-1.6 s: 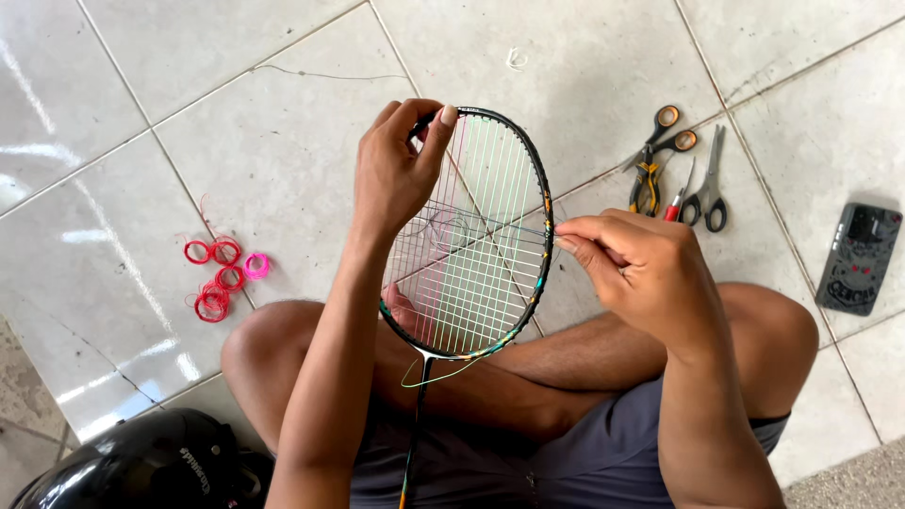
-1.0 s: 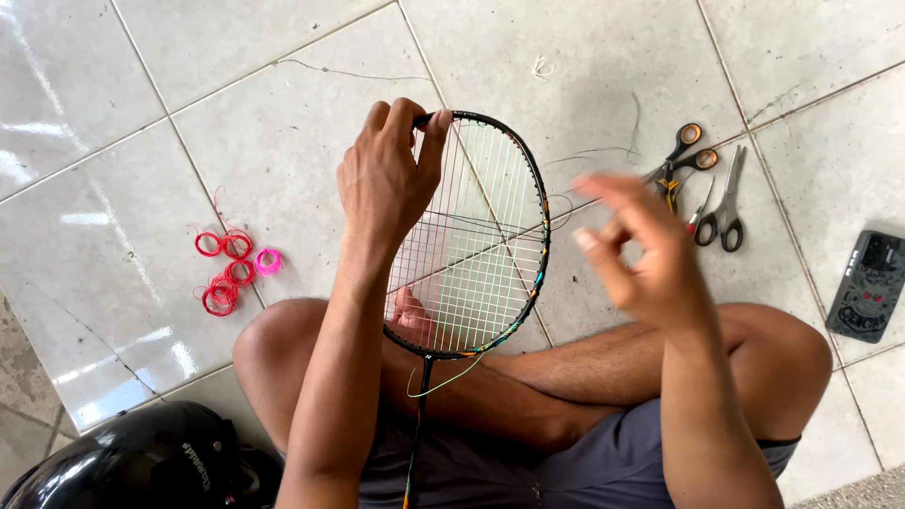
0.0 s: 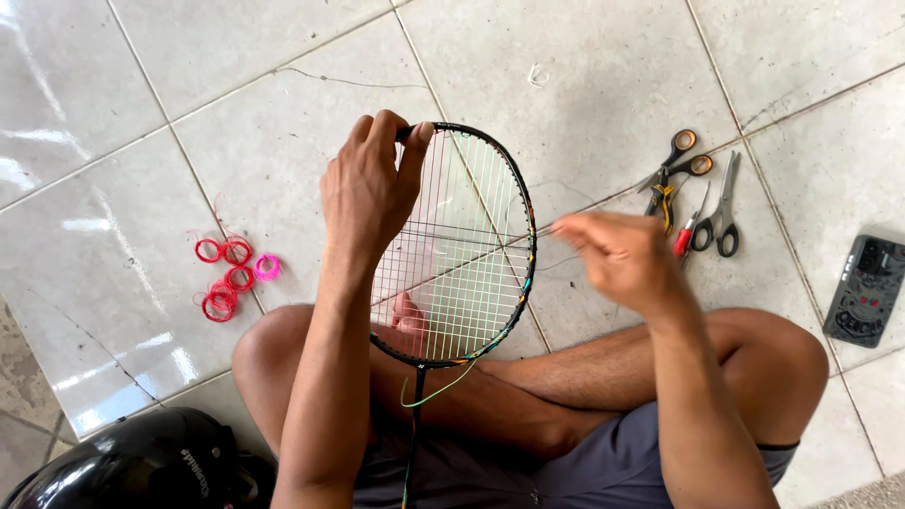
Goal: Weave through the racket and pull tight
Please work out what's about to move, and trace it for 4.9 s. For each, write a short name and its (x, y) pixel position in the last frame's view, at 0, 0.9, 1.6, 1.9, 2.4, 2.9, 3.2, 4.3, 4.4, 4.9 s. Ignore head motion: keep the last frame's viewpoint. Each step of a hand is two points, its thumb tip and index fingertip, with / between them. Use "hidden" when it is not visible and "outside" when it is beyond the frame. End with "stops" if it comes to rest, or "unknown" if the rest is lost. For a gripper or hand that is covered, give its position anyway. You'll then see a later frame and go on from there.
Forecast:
badminton racket: (447, 247) (424, 251) (424, 252) (435, 252) (429, 252) (438, 252) (431, 252) (439, 253) (442, 252) (429, 250)
black racket string: (554, 233) (560, 229) (567, 248) (553, 235) (555, 247) (535, 219) (558, 232) (552, 236) (543, 229) (561, 234)
left hand: (426, 125)/(402, 145) (400, 124)/(379, 145) (396, 121)/(379, 147) (412, 122)/(396, 148) (402, 124)/(385, 143) (413, 124)/(397, 144) (401, 122)/(386, 146) (412, 126)/(395, 146) (417, 126)/(399, 143) (393, 125)/(381, 144)
right hand: (567, 230)/(555, 230) (663, 177)/(660, 166) (639, 184)/(630, 181) (597, 219)/(611, 154) (607, 210)/(624, 246) (558, 242)/(549, 202) (607, 221)/(594, 215) (588, 218)/(581, 176) (552, 243)/(538, 218) (631, 180)/(636, 157)

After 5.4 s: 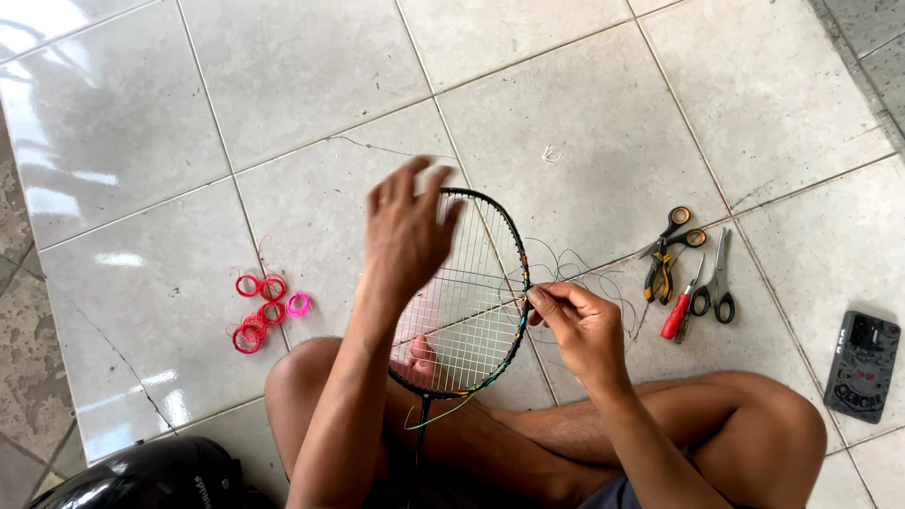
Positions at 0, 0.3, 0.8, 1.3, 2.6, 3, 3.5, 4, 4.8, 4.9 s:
badminton racket: (452, 294) (449, 308) (441, 310) (441, 309) (443, 311) (443, 311) (444, 309) (456, 308) (471, 312) (471, 312)
black racket string: (568, 274) (575, 271) (539, 275) (529, 267) (559, 283) stops
white racket string: hidden hidden hidden (392, 286) (391, 286) (397, 288) (486, 275) (545, 290) (571, 287) (570, 288)
left hand: (459, 200)/(451, 181) (531, 279)/(526, 274) (527, 299)/(517, 293) (527, 268)/(516, 267) (510, 312)/(510, 293) (517, 276)/(515, 273) (485, 264)/(488, 230) (537, 304)/(545, 276) (562, 292)/(566, 289) (561, 297)/(569, 292)
right hand: (529, 294)/(531, 290) (544, 280)/(538, 284) (548, 303)/(541, 295) (532, 296)/(530, 293) (523, 299)/(518, 283) (520, 303)/(516, 293) (524, 308)/(523, 333) (541, 321)/(538, 294) (574, 289)/(578, 300) (573, 293)/(575, 302)

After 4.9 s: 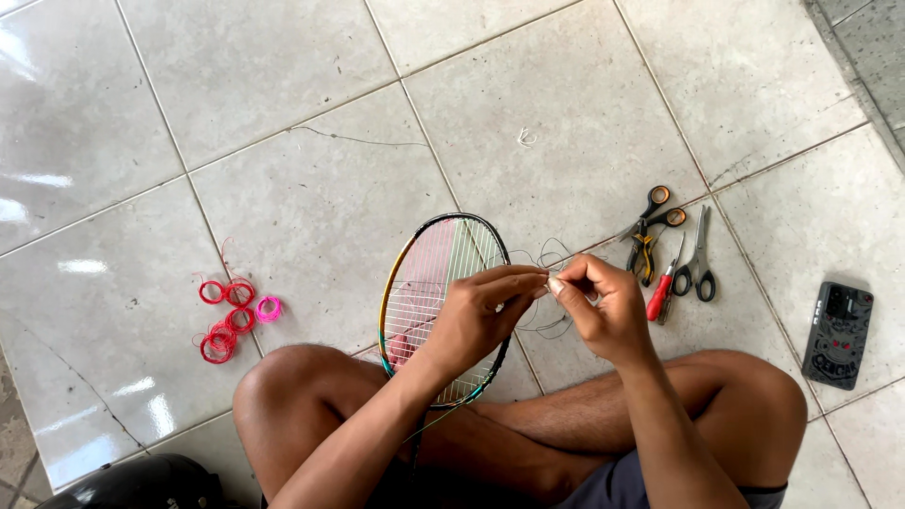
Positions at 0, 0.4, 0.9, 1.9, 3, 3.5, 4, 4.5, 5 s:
badminton racket: (444, 311) (444, 311) (444, 311) (444, 311) (492, 293) (496, 274) (463, 282) (434, 272) (523, 298)
black racket string: (546, 294) (546, 294) (546, 294) (546, 294) (546, 294) (550, 289) (580, 286) (555, 284) (639, 315)
white racket string: (550, 279) (548, 278) (538, 277) (532, 275) (545, 262) (572, 256) (616, 262) (613, 256) (583, 298)
left hand: (541, 289)/(549, 285) (542, 291)/(541, 288) (530, 278)/(534, 288) (520, 278)/(526, 283) (467, 241)/(448, 249) (454, 210)/(446, 233) (399, 210)/(371, 250) (383, 212)/(371, 240) (567, 320)/(580, 288)
right hand: (554, 285)/(557, 293) (551, 279)/(553, 286) (544, 271)/(544, 280) (537, 271)/(536, 273) (562, 261)/(546, 241) (583, 255)/(574, 270) (704, 239)/(713, 300) (697, 266)/(686, 259) (618, 310)/(607, 305)

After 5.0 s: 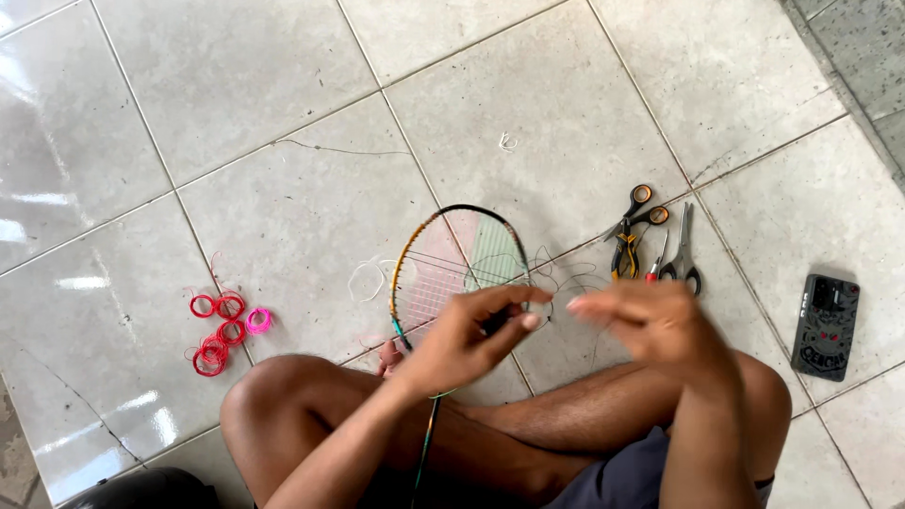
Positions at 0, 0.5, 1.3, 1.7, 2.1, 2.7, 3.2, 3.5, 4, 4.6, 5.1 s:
white racket string: (554, 300) (582, 295) (641, 321) (538, 311) (640, 337) (630, 368) (574, 323) (625, 330) (612, 325) (654, 338) (709, 338)
left hand: (535, 322)/(549, 290) (531, 324)/(554, 315) (539, 396)/(573, 410) (533, 314)/(548, 293) (526, 487)/(554, 499) (559, 507)/(616, 492) (545, 371)/(573, 351) (567, 440)/(587, 417) (583, 437)/(605, 392) (610, 461)/(631, 430) (685, 389)/(702, 367)
right hand: (590, 310)/(579, 305) (624, 290)/(608, 274) (706, 213)/(705, 214) (560, 309)/(547, 307) (693, 224)/(693, 218) (672, 222)/(674, 217) (583, 304)/(578, 302) (669, 228)/(670, 225) (628, 260)/(628, 251) (684, 281)/(682, 269) (716, 320)/(710, 309)

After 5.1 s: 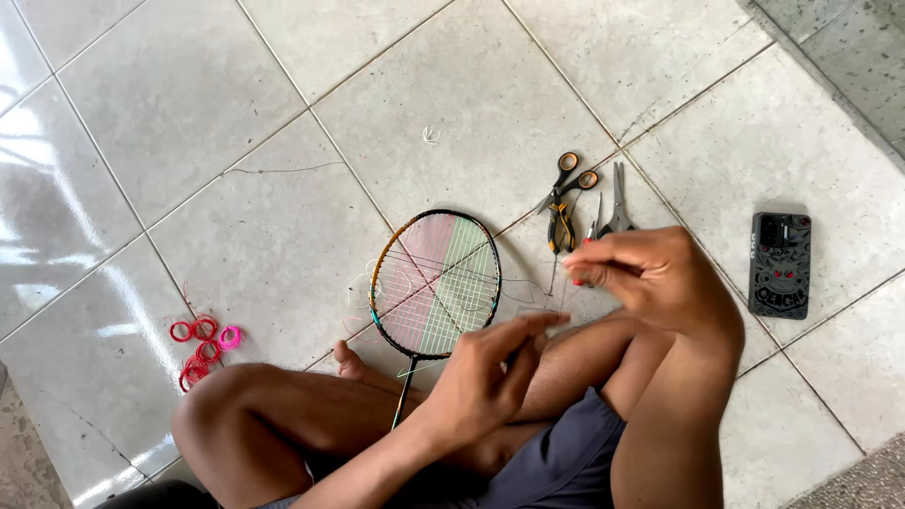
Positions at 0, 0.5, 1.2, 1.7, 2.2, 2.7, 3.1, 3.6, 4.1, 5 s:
badminton racket: (436, 286) (436, 286) (412, 270) (400, 263) (405, 270) (399, 268) (395, 269) (398, 270) (405, 274) (407, 287)
white racket string: (564, 290) (618, 284) (524, 219) (499, 214) (494, 217) (477, 228) (480, 231) (486, 254) (483, 253) (473, 266)
left hand: (538, 341)/(562, 319) (538, 422)/(572, 401) (376, 215)/(375, 230) (334, 212)/(347, 224) (345, 215)/(355, 229) (333, 215)/(348, 228) (329, 216)/(343, 230) (331, 216)/(346, 230) (339, 219)/(352, 232) (331, 240)/(342, 239)
right hand: (572, 271)/(566, 262) (665, 163)/(666, 162) (553, 200)/(555, 194) (529, 203)/(526, 197) (510, 206)/(510, 204) (495, 224)/(491, 220) (495, 229)/(493, 229) (485, 252)/(487, 253) (480, 254)/(482, 230) (472, 269)/(471, 238)

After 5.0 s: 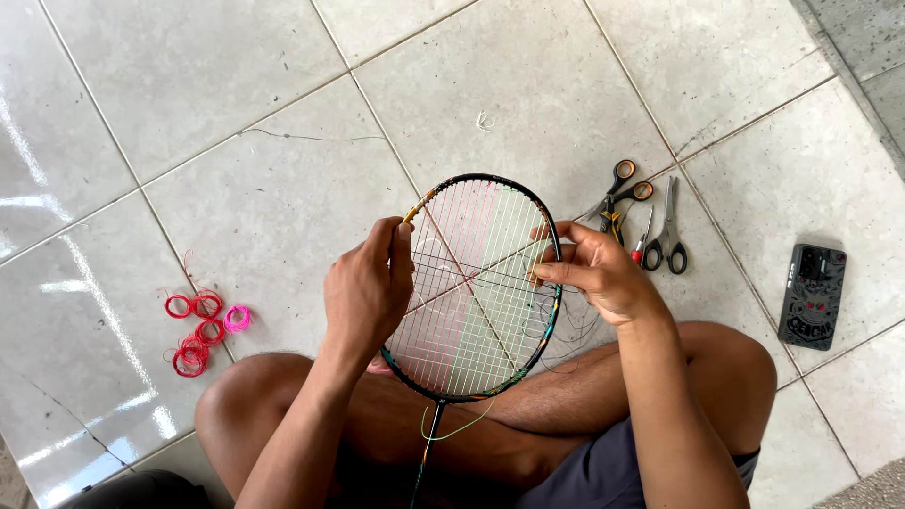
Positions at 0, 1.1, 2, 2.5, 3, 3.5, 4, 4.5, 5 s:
badminton racket: (470, 288) (484, 316) (506, 319) (510, 322) (514, 332) (520, 341) (521, 349) (531, 334) (528, 298)
white racket string: (537, 271) (536, 262) (543, 252) (538, 247) (529, 253) (523, 261) (500, 273) (519, 244) (530, 248)
left hand: (404, 231)/(410, 230) (448, 259)/(434, 275) (495, 290)/(465, 267) (495, 305)/(481, 242) (504, 313)/(491, 250) (507, 321)/(498, 258) (513, 289)/(515, 275) (500, 292)/(490, 262) (501, 285)/(499, 251)
right hand: (539, 276)/(536, 241) (536, 268)/(532, 229) (546, 259)/(541, 215) (539, 257)/(534, 216) (532, 259)/(528, 215) (527, 267)/(519, 224) (519, 288)/(503, 248) (519, 246)/(516, 244) (542, 258)/(537, 249)

